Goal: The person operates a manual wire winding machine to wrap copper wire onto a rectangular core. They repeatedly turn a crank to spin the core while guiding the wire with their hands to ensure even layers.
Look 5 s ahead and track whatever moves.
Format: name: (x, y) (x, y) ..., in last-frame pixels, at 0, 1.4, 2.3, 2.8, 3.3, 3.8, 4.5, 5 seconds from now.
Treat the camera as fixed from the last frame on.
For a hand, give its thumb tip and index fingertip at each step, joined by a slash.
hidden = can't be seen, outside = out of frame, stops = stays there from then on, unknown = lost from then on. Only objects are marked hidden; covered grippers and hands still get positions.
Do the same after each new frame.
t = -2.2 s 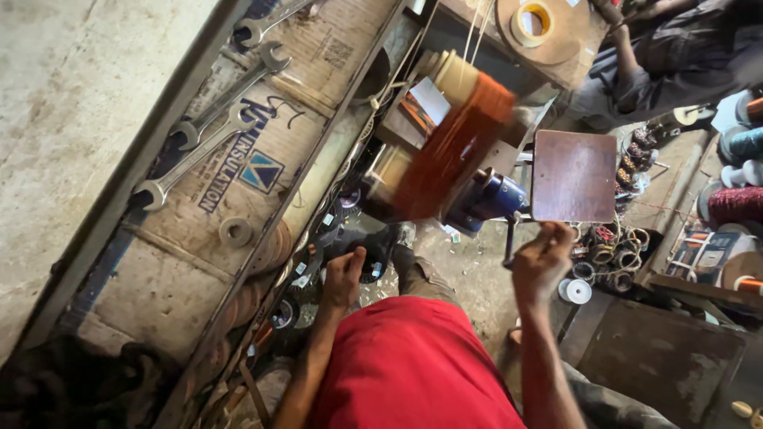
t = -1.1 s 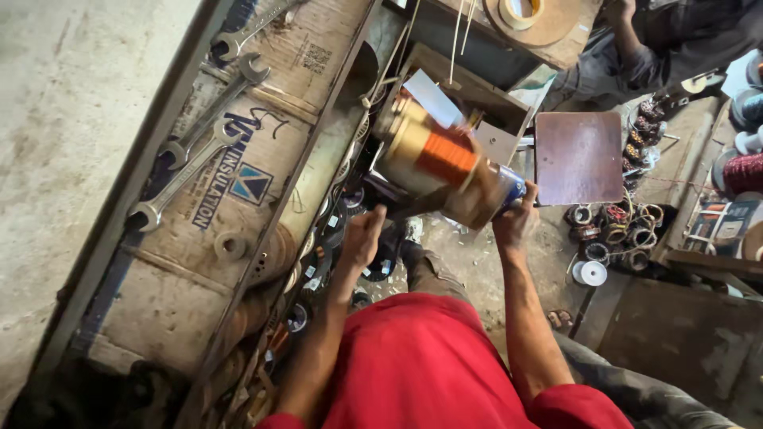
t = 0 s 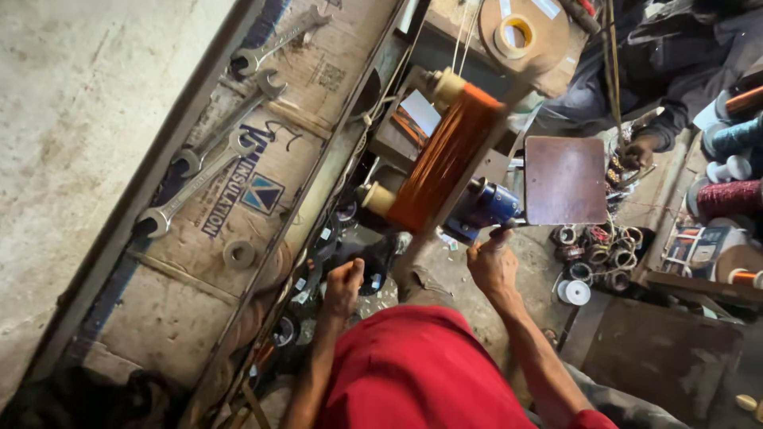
wooden winding frame with copper coil: (446, 158) (454, 151) (473, 135) (484, 129) (457, 144) (477, 116) stops
metal crank handle: (501, 232) hidden hidden hidden (533, 218) stops
left hand: (360, 259)/(356, 281) (365, 247)/(360, 271) (391, 222)/(385, 237) (375, 237)/(363, 252) (365, 190)/(370, 175) (370, 67)/(364, 63) (362, 81)/(352, 71) (435, 44)/(431, 38)
right hand: (475, 243)/(504, 230) (469, 183)/(473, 177) (471, 188)/(479, 180) (480, 186)/(482, 180) (513, 148)/(500, 133) (389, 65)/(387, 58) (423, 54)/(422, 47) (464, 25)/(460, 37)

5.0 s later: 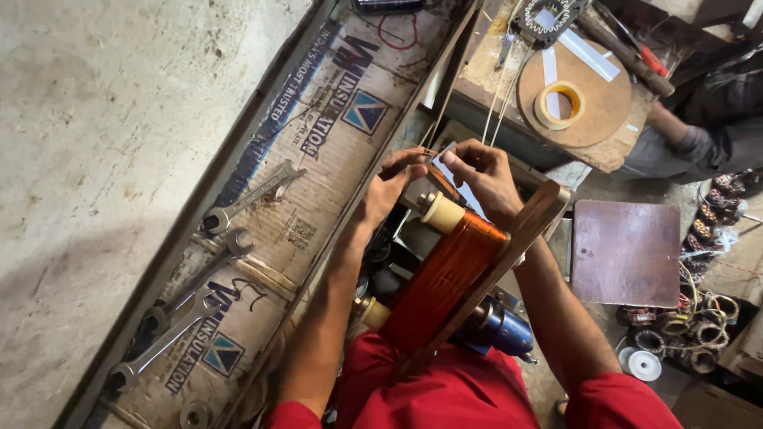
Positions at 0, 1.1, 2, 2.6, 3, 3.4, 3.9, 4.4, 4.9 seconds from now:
wooden winding frame with copper coil: (445, 284) (445, 284) (448, 301) (445, 294) (447, 290) (445, 296) (450, 299) (436, 302) (438, 305)
short copper tie wire: (432, 154) hidden (462, 309) (459, 300) (452, 294) (436, 279) hidden hidden hidden
left hand: (419, 168)/(419, 154) (388, 231)/(388, 224) (433, 281)/(442, 256) (422, 277)/(438, 261) (422, 279)/(435, 261) (422, 275)/(428, 272) (434, 278)/(424, 256) (397, 269)/(393, 247) (408, 277)/(392, 225)
right hand: (445, 157)/(444, 162) (578, 276)/(581, 277) (490, 336)/(497, 332) (481, 322)/(487, 319) (469, 315)/(470, 311) (447, 288)/(447, 276) (444, 291)/(450, 272) (437, 293)/(442, 280) (428, 293)/(433, 280)

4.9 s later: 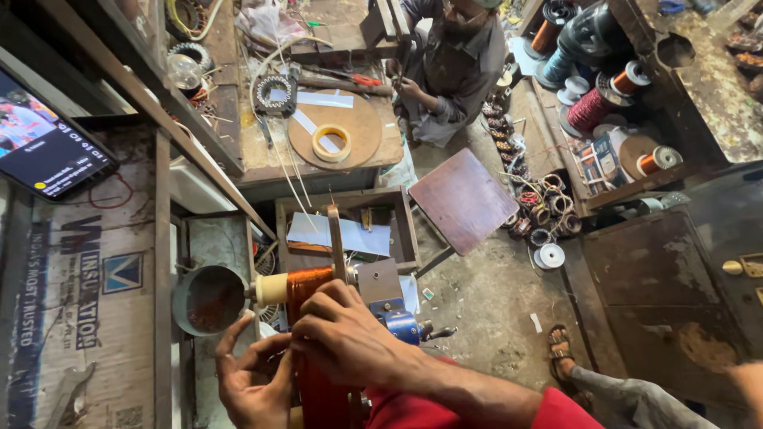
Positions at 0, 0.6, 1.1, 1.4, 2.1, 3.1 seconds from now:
wooden winding frame with copper coil: (320, 352) (326, 355) (320, 359) (326, 339) (321, 331) (338, 323)
left hand: (296, 345)/(247, 316) (298, 357)/(249, 373) (287, 354)/(245, 373) (303, 353)/(274, 363) (320, 338)/(288, 344) (332, 411)/(335, 391)
right hand: (300, 350)/(296, 336) (300, 351)/(290, 337) (304, 357)/(291, 340) (312, 343)/(297, 321) (318, 302)/(309, 293) (277, 272)/(284, 261)

